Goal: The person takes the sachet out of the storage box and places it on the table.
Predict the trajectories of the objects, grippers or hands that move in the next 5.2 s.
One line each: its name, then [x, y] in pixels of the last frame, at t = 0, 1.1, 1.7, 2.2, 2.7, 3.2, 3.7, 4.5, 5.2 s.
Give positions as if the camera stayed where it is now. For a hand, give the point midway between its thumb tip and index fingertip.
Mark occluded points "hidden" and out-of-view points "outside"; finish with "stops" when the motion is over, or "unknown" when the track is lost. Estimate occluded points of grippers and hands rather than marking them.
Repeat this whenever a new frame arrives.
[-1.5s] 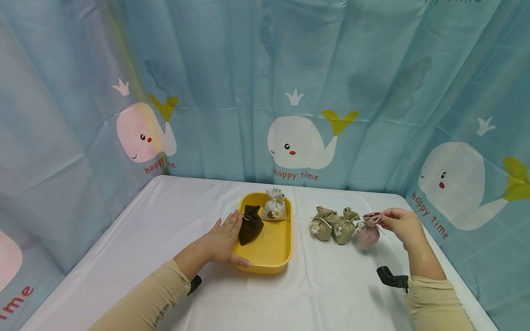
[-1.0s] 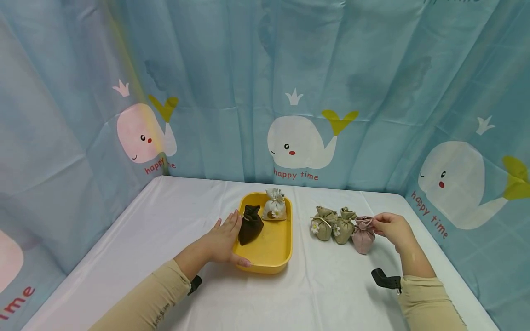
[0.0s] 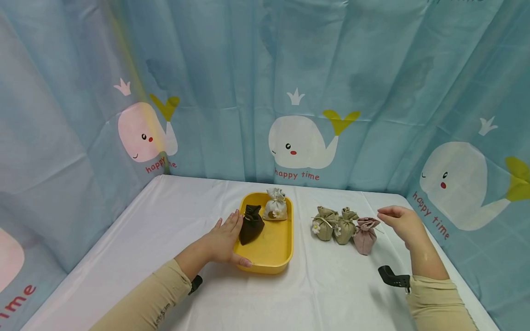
right hand: [376, 212] [344, 201] [316, 197] [286, 203] [267, 205] [257, 205] [249, 208] [250, 215] [252, 214]

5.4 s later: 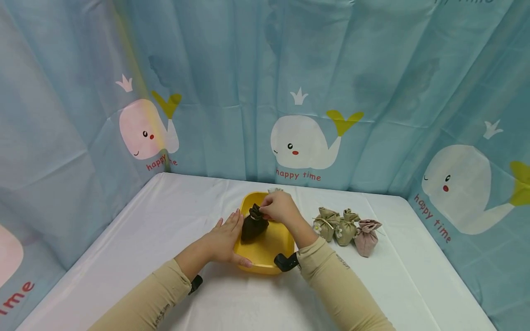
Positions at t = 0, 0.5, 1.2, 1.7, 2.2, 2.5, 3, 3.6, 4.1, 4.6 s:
dark brown drawstring sachet: [254, 225] [260, 220] [275, 217] [293, 220] [315, 225] [326, 231] [332, 241] [330, 246] [327, 249] [327, 249]
right hand: [254, 212] [262, 208] [280, 201] [298, 205] [322, 211] [333, 215] [338, 226] [335, 230] [337, 226] [334, 218]

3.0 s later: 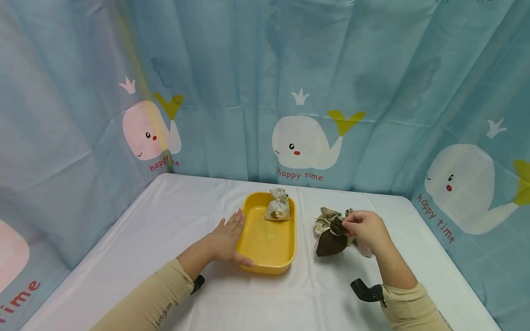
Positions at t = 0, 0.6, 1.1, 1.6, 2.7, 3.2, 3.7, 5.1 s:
right hand: [339, 225] [336, 230] [339, 226] [336, 218] [291, 193] [281, 192] [279, 195] [279, 199]

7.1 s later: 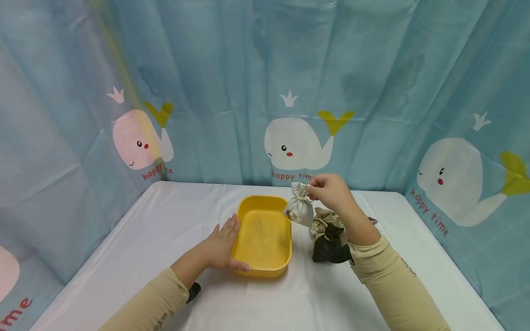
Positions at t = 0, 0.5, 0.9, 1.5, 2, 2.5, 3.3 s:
white patterned drawstring sachet: [299, 206] [334, 209] [355, 216] [369, 233] [369, 245] [356, 249] [353, 256]
right hand: [303, 191] [341, 190] [365, 199] [379, 219] [377, 231] [364, 233] [348, 241]

